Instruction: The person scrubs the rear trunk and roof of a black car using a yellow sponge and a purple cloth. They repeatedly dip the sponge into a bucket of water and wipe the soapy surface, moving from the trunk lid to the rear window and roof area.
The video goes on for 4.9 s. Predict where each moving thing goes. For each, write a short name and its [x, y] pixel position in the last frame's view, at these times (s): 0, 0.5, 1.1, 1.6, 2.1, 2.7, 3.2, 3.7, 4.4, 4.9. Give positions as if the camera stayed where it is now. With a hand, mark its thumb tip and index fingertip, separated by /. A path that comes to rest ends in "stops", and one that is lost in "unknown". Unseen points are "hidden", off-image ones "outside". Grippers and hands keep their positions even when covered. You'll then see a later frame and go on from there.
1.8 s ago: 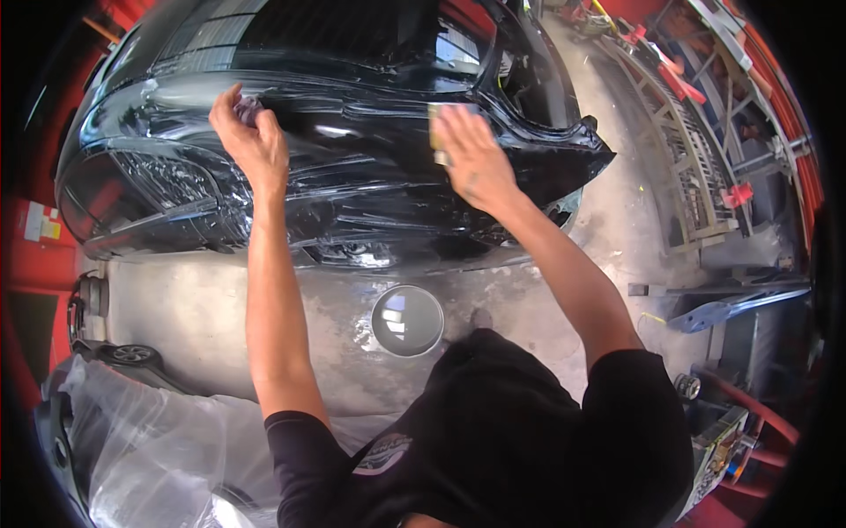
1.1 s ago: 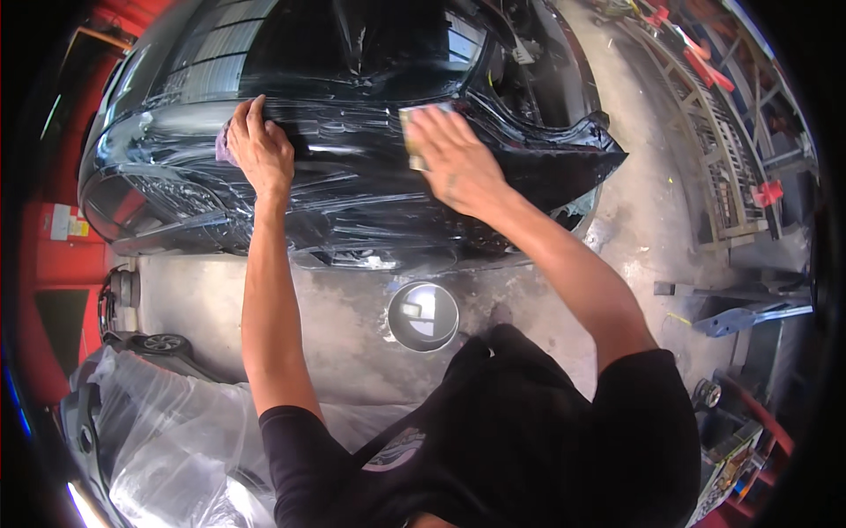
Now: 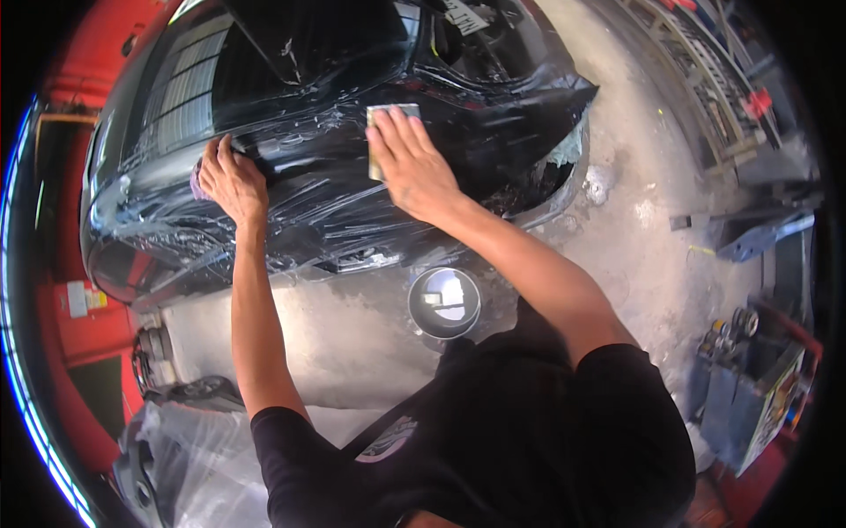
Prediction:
yellow sponge with grey sanding sheet: [391, 136] [404, 140] [507, 116] [473, 125] [445, 123] [450, 136] [402, 139] [379, 154] [394, 142] [400, 139]
purple cloth: [204, 178] [248, 132] [226, 133] [221, 138] [218, 138] [218, 141] [224, 133] stops
left hand: [237, 154]/[225, 134] [262, 160]/[263, 139] [249, 156]/[243, 134] [243, 161]/[237, 138] [232, 165]/[232, 144] [235, 165]/[233, 144] stops
right hand: [386, 168]/[375, 129] [382, 159]/[400, 124] [476, 102]/[520, 97] [429, 109]/[482, 103] [415, 127]/[450, 106] [436, 129]/[482, 126] [380, 136]/[423, 121] [373, 157]/[388, 142] [363, 150]/[391, 133] [367, 142]/[411, 134]

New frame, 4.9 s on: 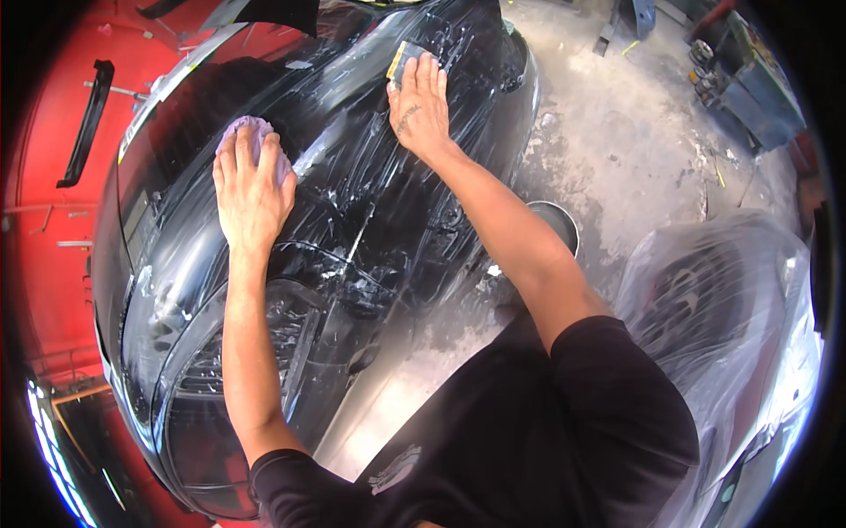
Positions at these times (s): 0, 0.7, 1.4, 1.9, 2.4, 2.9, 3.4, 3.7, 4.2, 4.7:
yellow sponge with grey sanding sheet: [411, 66] [402, 97] [466, 27] [432, 148] [448, 109] [486, 32] [488, 28] [451, 121] [492, 99] [501, 109]
purple cloth: [251, 143] [248, 147] [246, 147] [241, 158] [244, 156] [241, 160] [242, 149] [241, 155] [246, 143] [243, 147]
left hand: [280, 170]/[271, 133] [279, 182]/[270, 139] [275, 176]/[267, 139] [267, 180]/[261, 148] [269, 182]/[262, 152] [264, 186]/[258, 154] [267, 174]/[259, 146] [264, 177]/[256, 149] [267, 166]/[261, 138] [260, 169]/[256, 140]
right hand: [388, 89]/[415, 60] [385, 118]/[413, 89] [454, 43]/[463, 22] [401, 175]/[417, 136] [423, 136]/[435, 101] [463, 44]/[476, 24] [474, 30]/[487, 19] [421, 137]/[448, 106] [476, 97]/[496, 89] [493, 111]/[502, 100]

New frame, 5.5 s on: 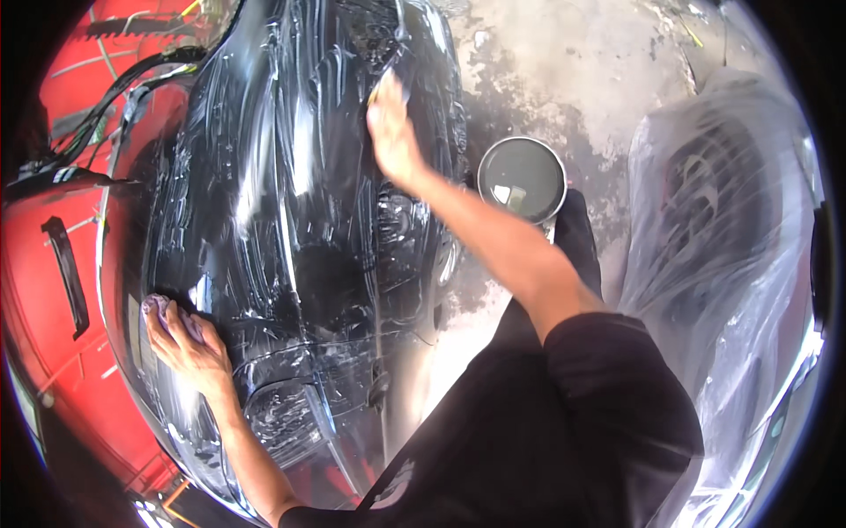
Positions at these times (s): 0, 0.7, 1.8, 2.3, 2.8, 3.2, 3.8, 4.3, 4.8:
yellow sponge with grey sanding sheet: [387, 92] [417, 82] [389, 157] [338, 68] outside [295, 17] [271, 30] outside [279, 8]
purple cloth: [164, 313] [167, 323] [167, 319] [163, 312] [166, 308] [169, 314] [171, 312] [173, 317] [178, 326]
left hand: [187, 313]/[167, 298] [189, 327]/[168, 310] [188, 323]/[168, 304] [193, 318]/[171, 300] [199, 317]/[175, 298] [205, 322]/[178, 302] [211, 318]/[182, 300] [213, 322]/[185, 304] [212, 333]/[187, 316]
right hand: [371, 110]/[384, 79] [407, 90]/[418, 72] [371, 189]/[383, 147] [325, 103]/[329, 62] [305, 12]/outside [289, 53]/[283, 19] [252, 56]/[259, 23] outside [275, 35]/[274, 6]

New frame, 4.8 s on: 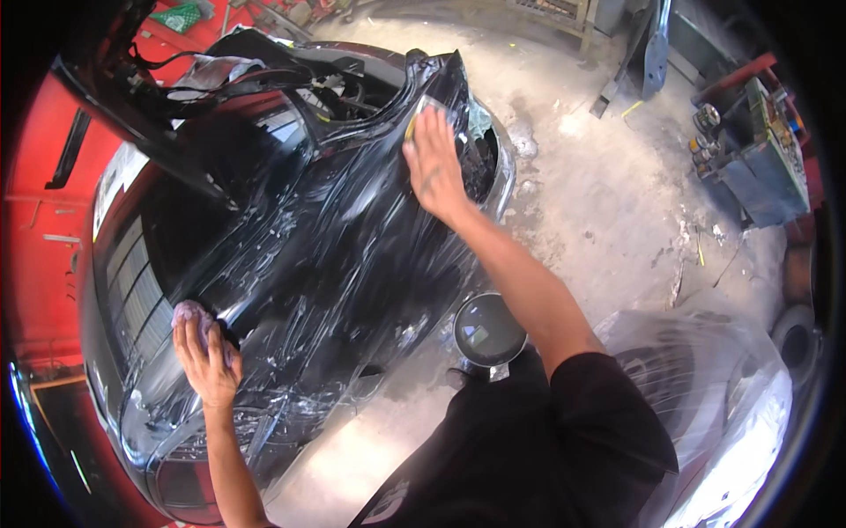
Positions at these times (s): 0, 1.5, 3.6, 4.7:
yellow sponge with grey sanding sheet: [426, 120] [564, 264] [617, 151] [517, 64]
purple cloth: [196, 322] [239, 256] [179, 302] [377, 165]
left hand: [223, 343]/[211, 321] [274, 264]/[264, 250] [214, 315]/[187, 306] [423, 179]/[393, 160]
right hand: [408, 143]/[423, 111] [574, 264]/[568, 251] [620, 147]/[615, 148] [522, 49]/[514, 63]

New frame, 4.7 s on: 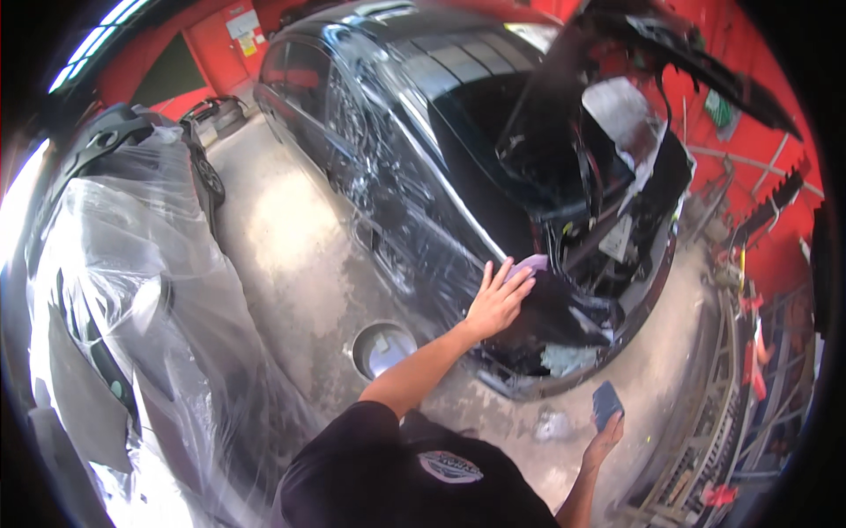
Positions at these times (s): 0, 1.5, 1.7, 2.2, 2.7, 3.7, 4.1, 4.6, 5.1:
yellow sponge with grey sanding sheet: [607, 405] [451, 280] [444, 294] [383, 305] [373, 372] [386, 351] [406, 294] [406, 300] [427, 313]
purple cloth: [529, 267] [427, 319] [428, 332] [399, 333] [394, 377] [396, 333] [433, 227] [444, 199] [448, 197]
left hand: [515, 303]/[530, 278] [439, 288]/[444, 294] [433, 301]/[440, 304] [379, 318]/[394, 314] [377, 376]/[381, 381] [384, 348]/[383, 346] [417, 289]/[403, 288] [416, 295]/[405, 295] [439, 311]/[426, 309]
right hand: [619, 411]/[609, 404] [465, 275]/[463, 266] [456, 287]/[451, 273] [388, 345]/[388, 318] [391, 369]/[387, 369] [398, 337]/[390, 335] [449, 232]/[426, 238] [466, 205]/[441, 212] [469, 202]/[445, 208]

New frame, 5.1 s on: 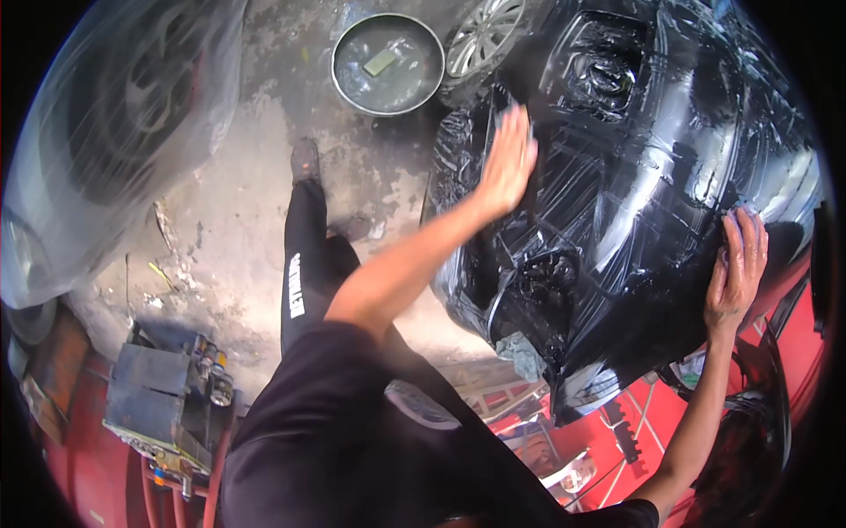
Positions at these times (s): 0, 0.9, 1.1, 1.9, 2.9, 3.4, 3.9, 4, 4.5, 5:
yellow sponge with grey sanding sheet: [513, 125] [508, 159] [520, 48] [541, 113] [565, 205] [556, 148] [501, 193] [500, 220] [505, 122] [506, 58]
left hand: [530, 151]/[515, 117] [528, 172]/[520, 135] [543, 74]/[530, 47] [562, 157]/[554, 118] [580, 244]/[592, 195] [578, 194]/[570, 146] [521, 217]/[503, 179] [521, 234]/[504, 195] [529, 135]/[517, 101] [523, 72]/[513, 56]
right hand: [731, 255]/[730, 214] [731, 264]/[731, 224] [735, 252]/[734, 212] [731, 253]/[732, 213] [728, 260]/[730, 220] [733, 246]/[733, 207] [734, 242]/[735, 206] [733, 251]/[733, 213] [726, 265]/[730, 224] [724, 264]/[726, 232]

